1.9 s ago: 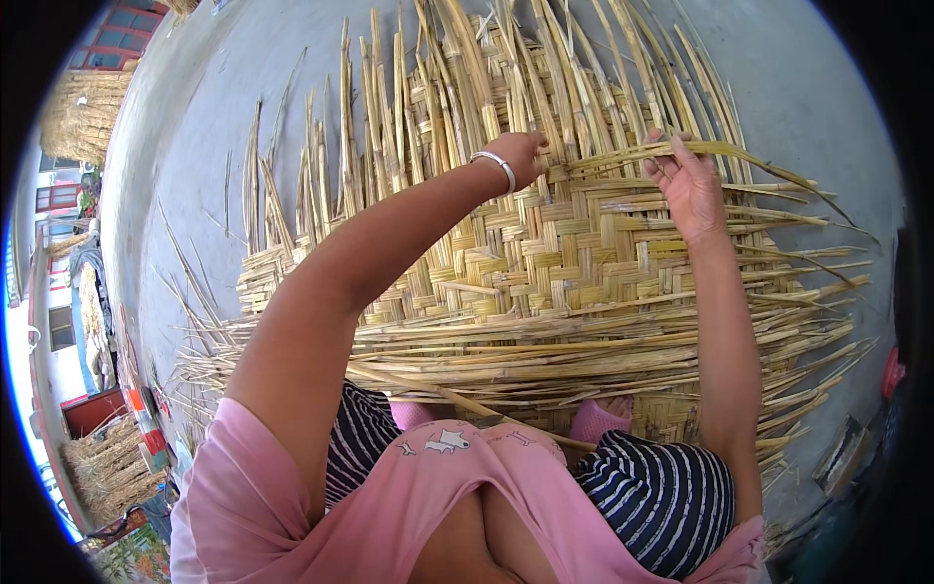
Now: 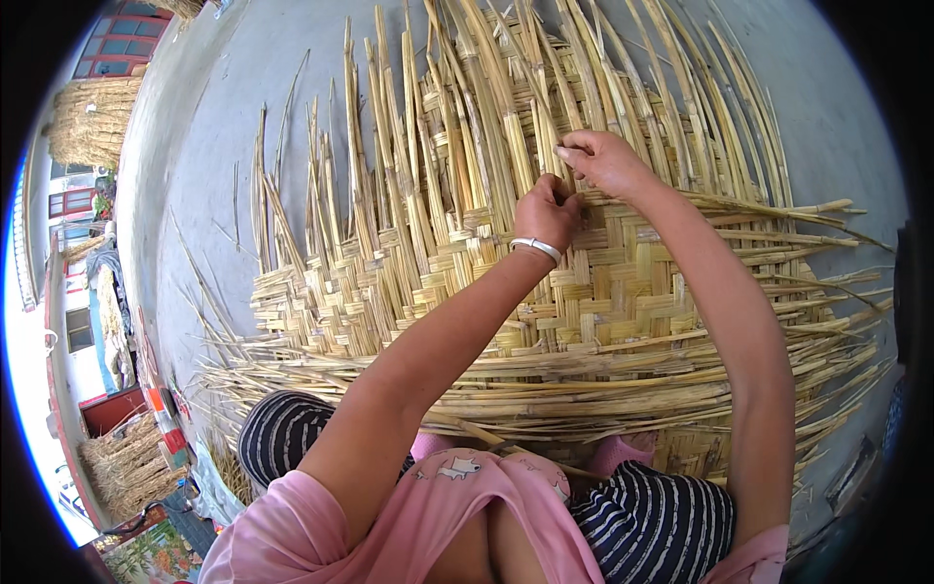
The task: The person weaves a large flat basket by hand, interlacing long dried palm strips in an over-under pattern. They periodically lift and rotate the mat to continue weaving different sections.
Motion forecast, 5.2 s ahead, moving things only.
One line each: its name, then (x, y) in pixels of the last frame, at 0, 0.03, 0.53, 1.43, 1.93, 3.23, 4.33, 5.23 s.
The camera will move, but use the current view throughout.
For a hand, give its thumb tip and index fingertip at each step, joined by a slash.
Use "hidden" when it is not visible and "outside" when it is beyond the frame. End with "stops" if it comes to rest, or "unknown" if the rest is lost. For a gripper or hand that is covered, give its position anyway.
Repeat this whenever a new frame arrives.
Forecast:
thin pale palm sliver: (543, 128) (542, 128) (542, 119) (541, 116) (460, 105) (432, 188) (450, 172) (682, 226)
left hand: (576, 198)/(563, 197) (576, 199)/(563, 197) (577, 198)/(560, 197) (565, 203)/(572, 183) (566, 210)/(553, 204) (554, 208)/(550, 204) (563, 194)/(552, 189) (642, 406)/(662, 378)
right hand: (560, 151)/(565, 157) (560, 151)/(566, 160) (556, 146)/(556, 143) (604, 185)/(601, 185) (635, 259)/(627, 252) (636, 258)/(629, 253) (641, 258)/(633, 251) (656, 297)/(653, 299)

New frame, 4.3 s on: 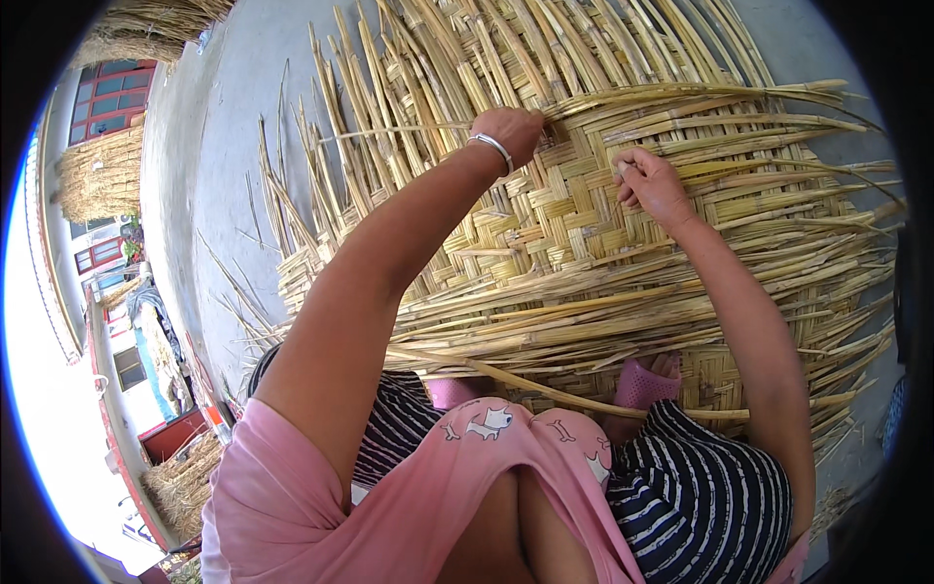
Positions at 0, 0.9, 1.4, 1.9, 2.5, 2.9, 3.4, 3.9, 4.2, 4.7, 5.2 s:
long yellow-green palm strip: (708, 91) (708, 91) (708, 91) (753, 90) (803, 73) (809, 90) (845, 125) hidden hidden hidden hidden
thin pale palm sliver: (416, 127) (632, 111) (760, 127) hidden hidden hidden hidden hidden hidden hidden hidden
left hand: (529, 122)/(518, 120) (640, 315)/(655, 278) (664, 224)/(655, 198) (625, 109)/(598, 98) (742, 65)/(726, 71) (760, 79)/(741, 81) (838, 135)/(815, 121) unknown
right hand: (622, 167)/(613, 163) (629, 191)/(628, 196) (760, 130)/(754, 127) (759, 134)/(745, 134) (826, 79)/(821, 79) (799, 79)/(795, 86) unknown

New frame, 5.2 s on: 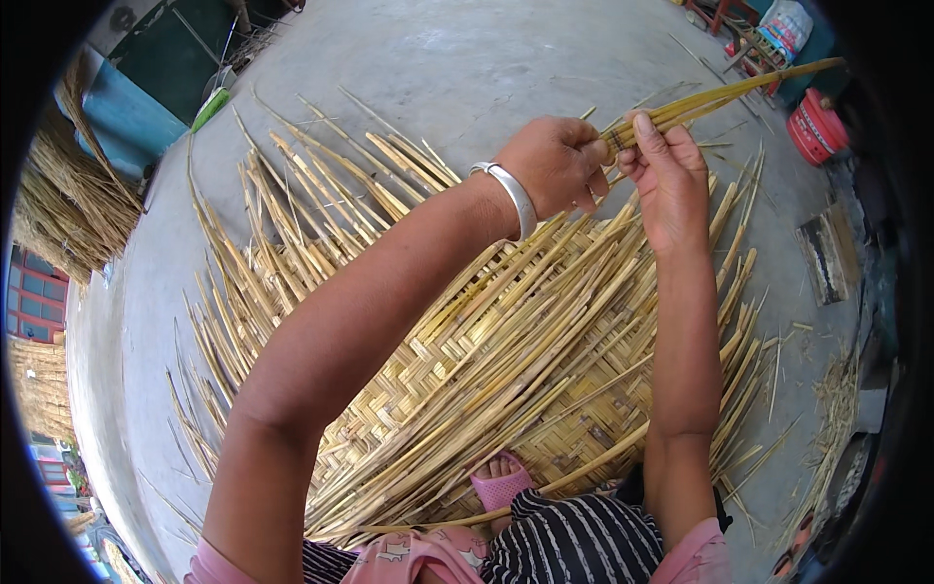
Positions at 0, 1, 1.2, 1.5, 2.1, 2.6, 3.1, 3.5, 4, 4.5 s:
long yellow-green palm strip: (686, 108) (716, 136) (724, 114) (723, 116) (725, 147) (699, 119) (702, 139) (703, 139) (514, 150) (349, 299)
flat yellow palm strip section: hidden (387, 260) (398, 244) (398, 244) (419, 229) (418, 221) (417, 213) (421, 211) (356, 302) (356, 302)
left hand: (605, 143)/(604, 165) (574, 127)/(582, 152) (583, 133)/(584, 158) (566, 120)/(571, 145) (564, 124)/(550, 134) (542, 102)/(541, 116) (564, 154)/(548, 141) (557, 139)/(540, 145) (465, 213)/(409, 122) (413, 367)/(412, 353)
right hand: (646, 118)/(631, 120) (621, 122)/(605, 114) (636, 111)/(615, 102) (616, 119)/(598, 111) (613, 119)/(586, 100) (622, 118)/(589, 110) (645, 123)/(619, 116) (636, 123)/(606, 111) (462, 275)/(443, 273) (417, 392)/(417, 401)

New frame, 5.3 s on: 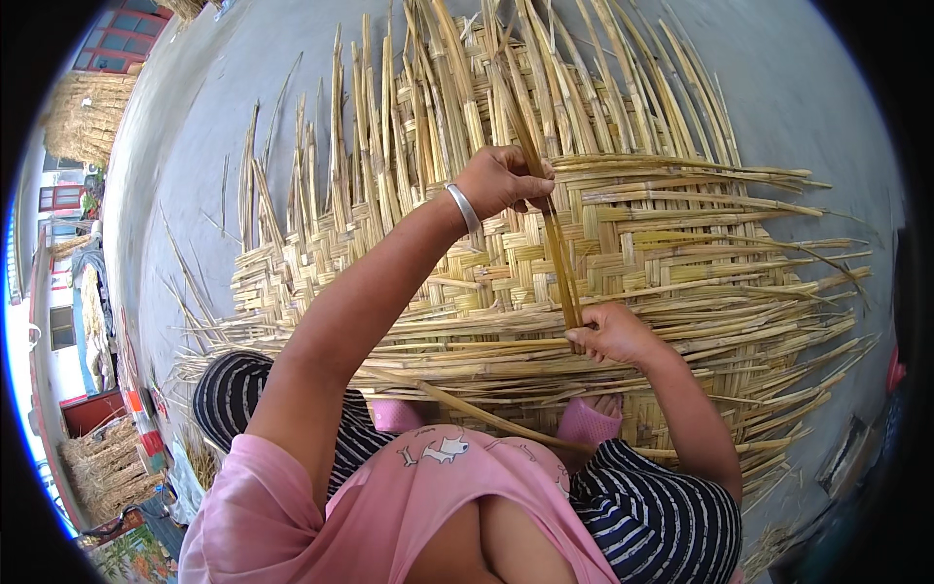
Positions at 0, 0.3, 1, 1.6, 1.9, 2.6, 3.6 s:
long yellow-green palm strip: (537, 175) (527, 151) (555, 99) (546, 108) (524, 118) (507, 109) (515, 109)
left hand: (552, 185)/(550, 177) (534, 145)/(534, 129) (515, 201)/(522, 191) (512, 198)/(518, 191) (515, 197)/(517, 190) (526, 135)/(517, 138) (533, 155)/(517, 134)
right hand: (568, 333)/(574, 340) (558, 311)/(564, 311) (530, 172)/(538, 176) (531, 178)/(539, 182) (531, 179)/(535, 173) (525, 155)/(533, 154) (555, 192)/(564, 184)

